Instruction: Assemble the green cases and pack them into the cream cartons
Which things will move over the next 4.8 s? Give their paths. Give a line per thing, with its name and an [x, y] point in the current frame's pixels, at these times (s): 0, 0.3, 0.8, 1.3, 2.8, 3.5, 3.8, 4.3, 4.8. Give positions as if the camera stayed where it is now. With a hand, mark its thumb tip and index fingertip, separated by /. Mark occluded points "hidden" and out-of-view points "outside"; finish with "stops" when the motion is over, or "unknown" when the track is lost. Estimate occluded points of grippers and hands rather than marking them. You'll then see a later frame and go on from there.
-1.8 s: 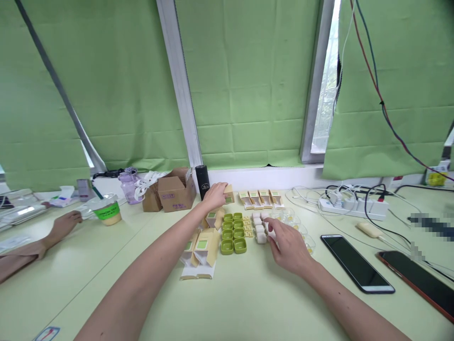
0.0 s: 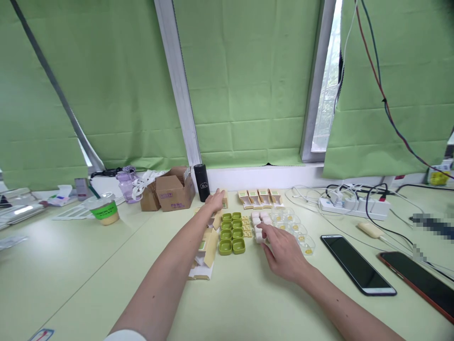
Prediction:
green square case: [238, 246] [238, 246] [238, 246] [239, 247] [251, 239] stops
left hand: [226, 202]/[225, 195] [222, 192]/[225, 183] [238, 244]/[238, 249] [230, 255]/[233, 259] [243, 245]/[248, 232] [244, 238]/[244, 229] [244, 235]/[245, 232] [242, 237]/[244, 235] [241, 245]/[248, 227]
right hand: [268, 245]/[258, 230] [265, 249]/[258, 244] [261, 261]/[259, 267] [258, 264]/[253, 262] [257, 245]/[254, 232] [259, 244]/[257, 228] [259, 244]/[253, 228] [257, 243]/[253, 229] [256, 242]/[253, 228]

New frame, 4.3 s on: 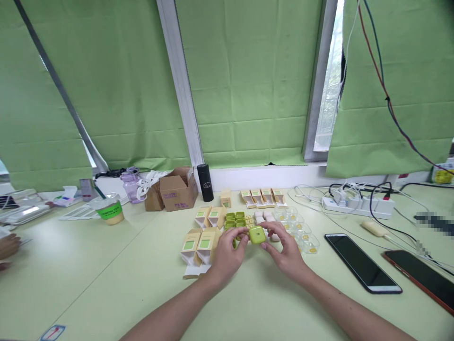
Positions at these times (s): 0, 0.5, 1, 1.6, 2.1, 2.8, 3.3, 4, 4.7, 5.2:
green square case: [257, 235] [256, 235] [248, 232] [242, 229] [243, 230] [243, 230] [247, 233] [250, 235] [253, 237] [254, 240]
small yellow ring piece: hidden hidden hidden hidden hidden hidden [263, 228] [263, 231] [260, 235] [256, 237]
left hand: [248, 235]/[250, 233] [247, 243]/[254, 225] [245, 239]/[250, 224] [247, 238]/[240, 222] [249, 238]/[241, 223] [248, 238]/[241, 222] [250, 242]/[244, 226] [253, 244]/[248, 227] [252, 247]/[253, 229] [254, 250]/[257, 232]
right hand: [263, 240]/[259, 227] [262, 239]/[258, 226] [263, 240]/[256, 230] [256, 249]/[253, 246] [256, 247]/[253, 244] [263, 239]/[254, 244] [266, 228]/[262, 227] [266, 228]/[263, 228] [261, 236]/[258, 235] [262, 239]/[256, 238]

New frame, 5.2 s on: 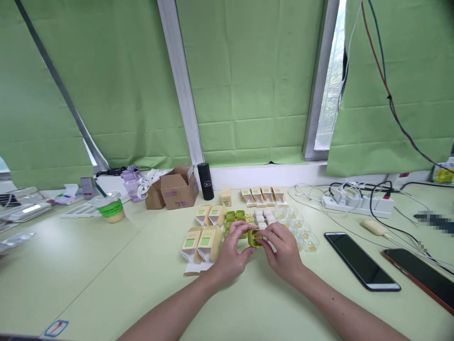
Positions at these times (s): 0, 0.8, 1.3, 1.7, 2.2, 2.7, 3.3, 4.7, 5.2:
left hand: [254, 248]/[257, 230] [254, 249]/[259, 231] [255, 249]/[259, 231] [253, 242]/[253, 225] [250, 235]/[250, 231] [249, 235]/[249, 240] [248, 233]/[248, 239] [247, 234]/[246, 239] [242, 229]/[242, 235]
right hand: [262, 237]/[256, 236] [262, 237]/[258, 242] [261, 237]/[257, 242] [264, 243]/[256, 227] stops

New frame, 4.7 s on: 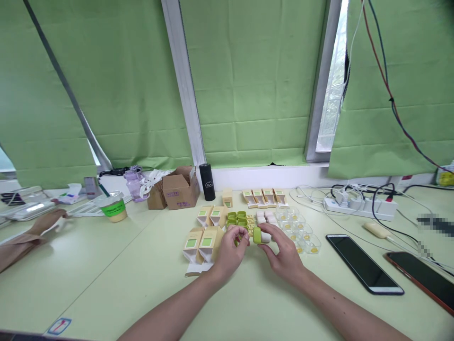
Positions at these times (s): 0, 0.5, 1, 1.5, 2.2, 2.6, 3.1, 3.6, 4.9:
green square case: [257, 236] [259, 234] [259, 236] [259, 235] [258, 235] [258, 235] [258, 235] [261, 228] [244, 218]
left hand: [249, 234]/[248, 239] [244, 230]/[244, 236] [255, 244]/[254, 226] [254, 244]/[255, 228] [256, 242]/[255, 227] [256, 242]/[254, 227] [256, 242]/[254, 226] [250, 239]/[252, 225] [251, 226]/[242, 210]
right hand: [263, 242]/[259, 227] [265, 242]/[260, 226] [265, 244]/[258, 229] [266, 244]/[256, 236] [266, 243]/[255, 237] [266, 243]/[255, 236] [266, 243]/[254, 233] [268, 233]/[265, 233] [269, 240]/[264, 232]

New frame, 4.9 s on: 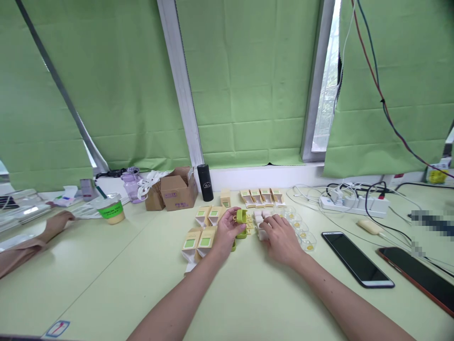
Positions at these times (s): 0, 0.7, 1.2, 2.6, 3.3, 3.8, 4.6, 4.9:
green square case: [241, 217] [240, 218] [243, 220] [245, 220] [249, 225] [251, 227] stops
white rounded insert: [262, 234] [261, 226] [263, 219] [260, 220] [258, 224] stops
left hand: [248, 225]/[239, 210] [247, 226]/[237, 211] [250, 227]/[239, 213] [250, 230]/[242, 214] [253, 235]/[249, 218] [256, 238]/[253, 220] stops
right hand: [266, 239]/[261, 230] [262, 230]/[260, 224] [267, 217]/[263, 218] [262, 225]/[260, 216] [260, 224]/[258, 224] [259, 224]/[258, 226] stops

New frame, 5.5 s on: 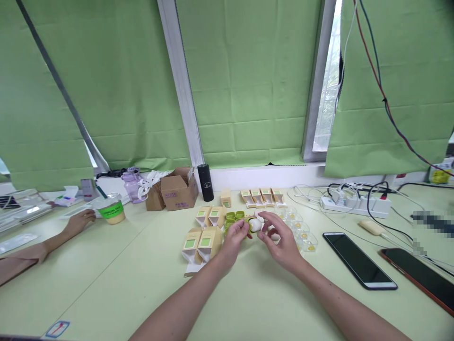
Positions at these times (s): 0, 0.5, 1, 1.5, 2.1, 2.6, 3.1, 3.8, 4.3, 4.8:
left hand: [251, 222]/[257, 223] [253, 223]/[257, 218] [255, 227]/[258, 216] [255, 227]/[257, 216] [258, 227]/[255, 219] [261, 232]/[255, 218] [261, 229]/[257, 218] [259, 228]/[255, 215] [260, 230]/[254, 212] [248, 227]/[248, 214]
right hand: [258, 232]/[257, 217] [258, 235]/[254, 220] [260, 235]/[253, 223] [259, 235]/[253, 224] [260, 235]/[253, 224] [262, 235]/[254, 222] [260, 235]/[253, 225] [259, 235]/[255, 219] [260, 233]/[257, 220] [264, 222]/[262, 216]

